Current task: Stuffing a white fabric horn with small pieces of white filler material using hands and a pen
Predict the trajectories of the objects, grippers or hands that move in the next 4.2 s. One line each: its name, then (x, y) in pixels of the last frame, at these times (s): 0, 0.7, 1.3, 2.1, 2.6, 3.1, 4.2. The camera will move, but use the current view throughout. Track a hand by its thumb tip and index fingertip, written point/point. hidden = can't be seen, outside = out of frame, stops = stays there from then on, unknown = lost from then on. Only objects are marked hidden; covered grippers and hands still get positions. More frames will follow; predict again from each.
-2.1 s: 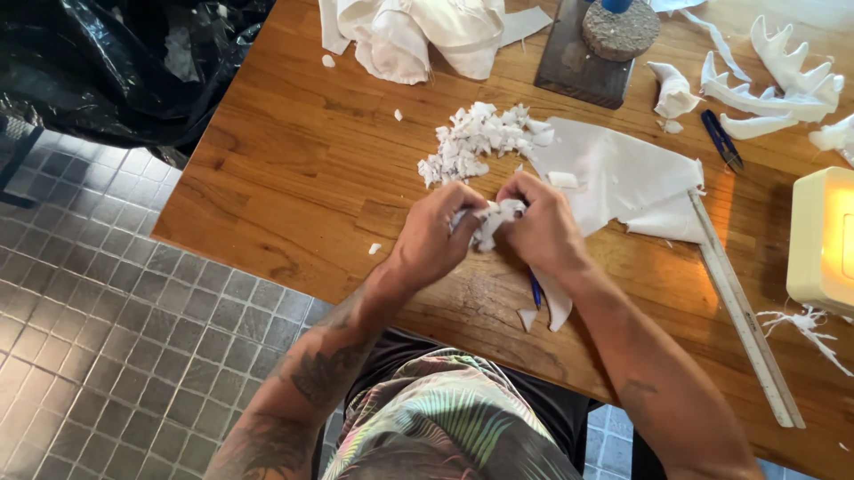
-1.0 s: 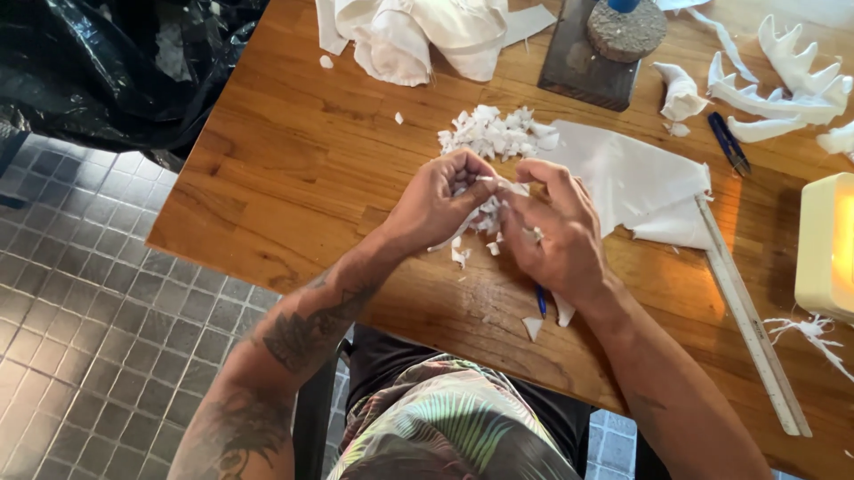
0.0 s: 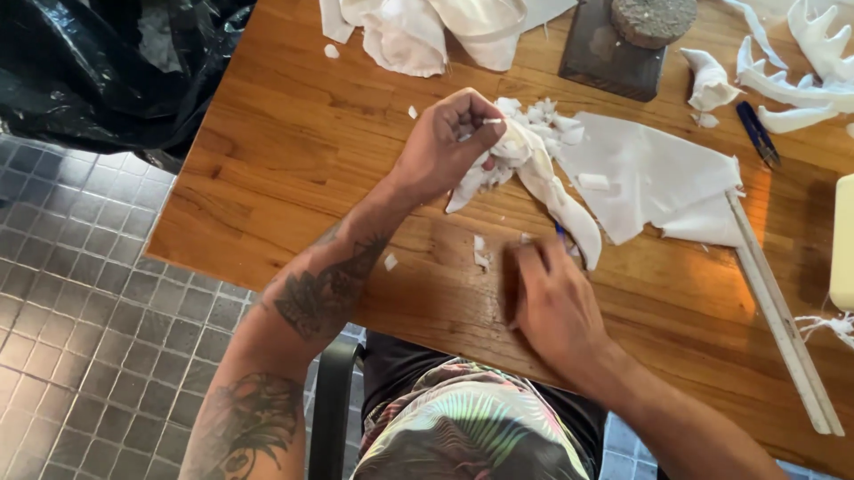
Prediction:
white fabric horn: (523, 157) (502, 157) (507, 166) (497, 158) (512, 158) (498, 167) (515, 171)
left hand: (506, 127)/(498, 130) (502, 140)/(503, 131) (507, 142)/(507, 140) (498, 136)/(496, 131) (493, 130)/(494, 124) (505, 142)/(502, 138) (507, 146)/(509, 143)
right hand: (525, 288)/(510, 257) (495, 191)/(498, 178) (492, 185)/(511, 150) (517, 183)/(510, 164) (455, 250)/(460, 227) (504, 165)/(513, 154) (508, 171)/(520, 159)

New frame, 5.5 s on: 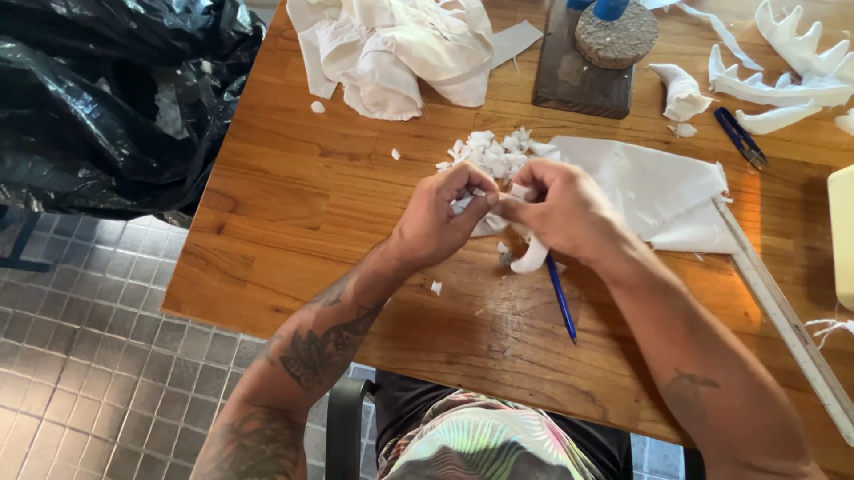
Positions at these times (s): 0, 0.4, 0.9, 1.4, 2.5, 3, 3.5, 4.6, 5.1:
white fabric horn: (502, 211) (513, 208) (454, 148) (425, 135) (514, 194) (467, 199) (477, 205) (470, 208) (480, 217)
clump of white filler bits: hidden hidden hidden hidden (600, 97) (462, 186) (475, 180) (481, 193) hidden
left hand: (495, 197)/(494, 191) (481, 193)/(483, 184) (428, 133)/(428, 137) (381, 117)/(380, 121) (476, 185)/(479, 179) (467, 186)/(476, 179) (471, 175)/(478, 176) (479, 185)/(480, 187) (483, 188)/(483, 192)
right hand: (500, 210)/(514, 205) (525, 186)/(531, 169) (480, 272)/(489, 265) (426, 270)/(404, 250) (605, 112)/(607, 104) (476, 194)/(472, 188) (464, 224)/(477, 187) (477, 211)/(478, 206) (481, 205)/(490, 208)

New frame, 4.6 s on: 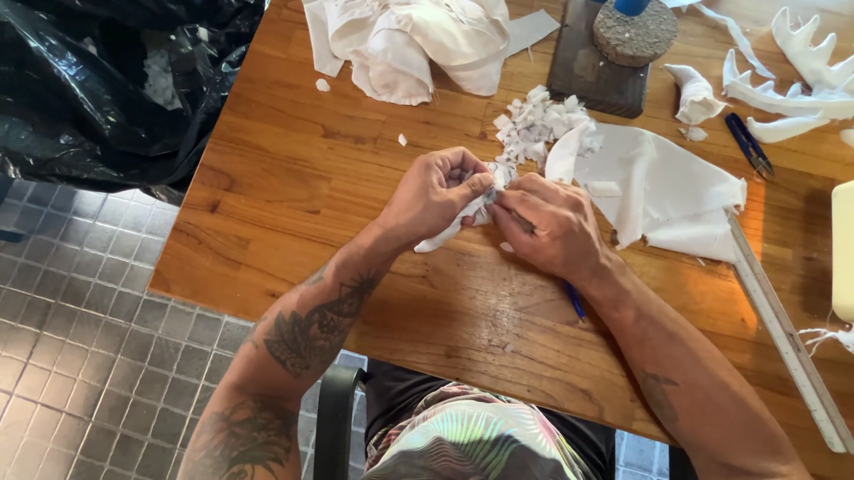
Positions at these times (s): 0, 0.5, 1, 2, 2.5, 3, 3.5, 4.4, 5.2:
white fabric horn: (480, 203) (489, 212) (475, 209) (483, 214) (485, 212) (486, 213) (497, 212) (479, 243) (466, 242)
left hand: (490, 179)/(491, 181) (495, 183)/(494, 186) (489, 176)/(490, 178) (492, 191)/(491, 192) (494, 189)/(492, 189) (481, 155)/(481, 151) (508, 256)/(485, 223) (499, 277)/(487, 270) (481, 256)/(479, 230)
right hand: (488, 206)/(490, 201) (492, 199)/(500, 204) (491, 207)/(486, 196) (496, 224)/(491, 222) (493, 227)/(500, 213) (494, 225)/(503, 216) (503, 223)/(506, 214) (461, 315)/(473, 283) (494, 190)/(493, 181)

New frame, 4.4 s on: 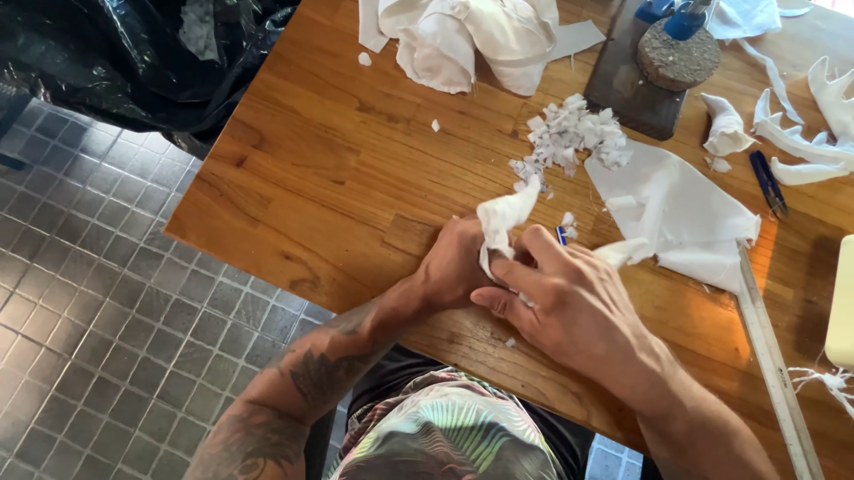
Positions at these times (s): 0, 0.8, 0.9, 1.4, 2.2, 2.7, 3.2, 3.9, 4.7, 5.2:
white fabric horn: (502, 233) (485, 232) (483, 233) (480, 225) (482, 226) (471, 214) (469, 203) (480, 198) (485, 208) (478, 199)
left hand: (513, 271)/(503, 262) (498, 248)/(499, 223) (499, 244)/(500, 219) (507, 231)/(492, 239) (505, 255)/(486, 254) (494, 262)/(513, 205) (475, 208)/(498, 168) (485, 210)/(483, 172) (490, 221)/(480, 188) (491, 207)/(477, 181)
right hand: (477, 299)/(492, 270) (517, 188)/(517, 179) (525, 184)/(525, 176) (484, 222)/(491, 201) (483, 252)/(483, 246) (491, 250)/(485, 215) (496, 231)/(486, 217) (493, 222)/(497, 212) (492, 231)/(504, 222) (495, 223)/(508, 217)

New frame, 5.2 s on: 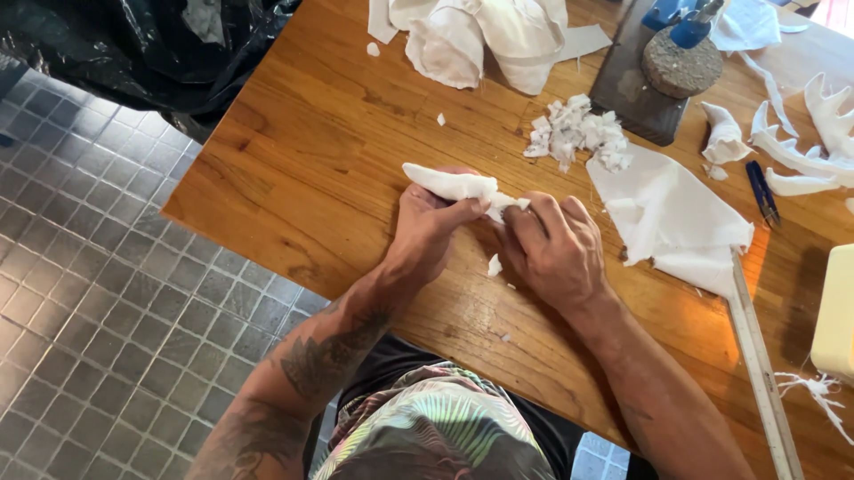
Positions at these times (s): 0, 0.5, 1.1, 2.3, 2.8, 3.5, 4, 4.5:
white fabric horn: (480, 195) (486, 189) (491, 193) (497, 216) (493, 217) (482, 219) (500, 234) (509, 237)
left hand: (492, 204)/(479, 177) (494, 196)/(485, 186) (495, 191)/(488, 181) (532, 231)/(515, 249) (539, 234)/(528, 230) (517, 237)/(513, 244) (522, 257)/(518, 228) (518, 268)/(525, 244)
right hand: (496, 219)/(509, 213) (499, 218)/(508, 212) (499, 223)/(524, 190) (519, 222)/(524, 212) (518, 233)/(529, 217) (507, 252)/(508, 210) (533, 219)/(536, 222) (546, 223)/(544, 194)

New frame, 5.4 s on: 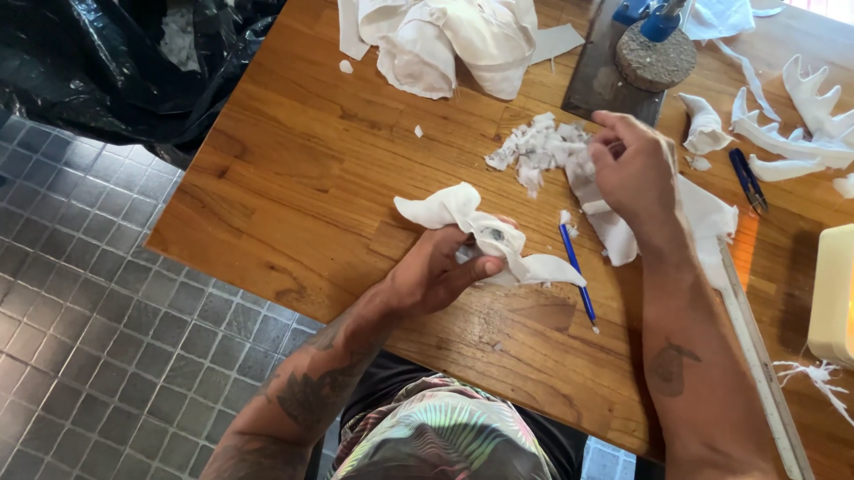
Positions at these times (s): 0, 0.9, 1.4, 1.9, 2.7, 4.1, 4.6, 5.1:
white fabric horn: (490, 237) (440, 191) (458, 198) (471, 215) (480, 231) (492, 234) (490, 235) (498, 239)
flat white fabric sheet: (674, 220) (637, 228) stops
small white filler piece: hidden (503, 275) (512, 268) (496, 229) hidden hidden hidden hidden
left hand: (508, 257)/(503, 252) (468, 206)/(462, 203) (483, 226)/(482, 203) (495, 253)/(502, 220) (499, 267)/(494, 191) (488, 234)/(490, 244) (488, 228)/(486, 235) (491, 238)/(495, 198)
right hand: (600, 144)/(598, 118) (509, 279)/(491, 260) (508, 279)/(508, 265) (500, 237)/(499, 224) (491, 249)/(502, 243) (490, 235)/(492, 224) (490, 226)/(504, 224) (496, 224)/(503, 220)

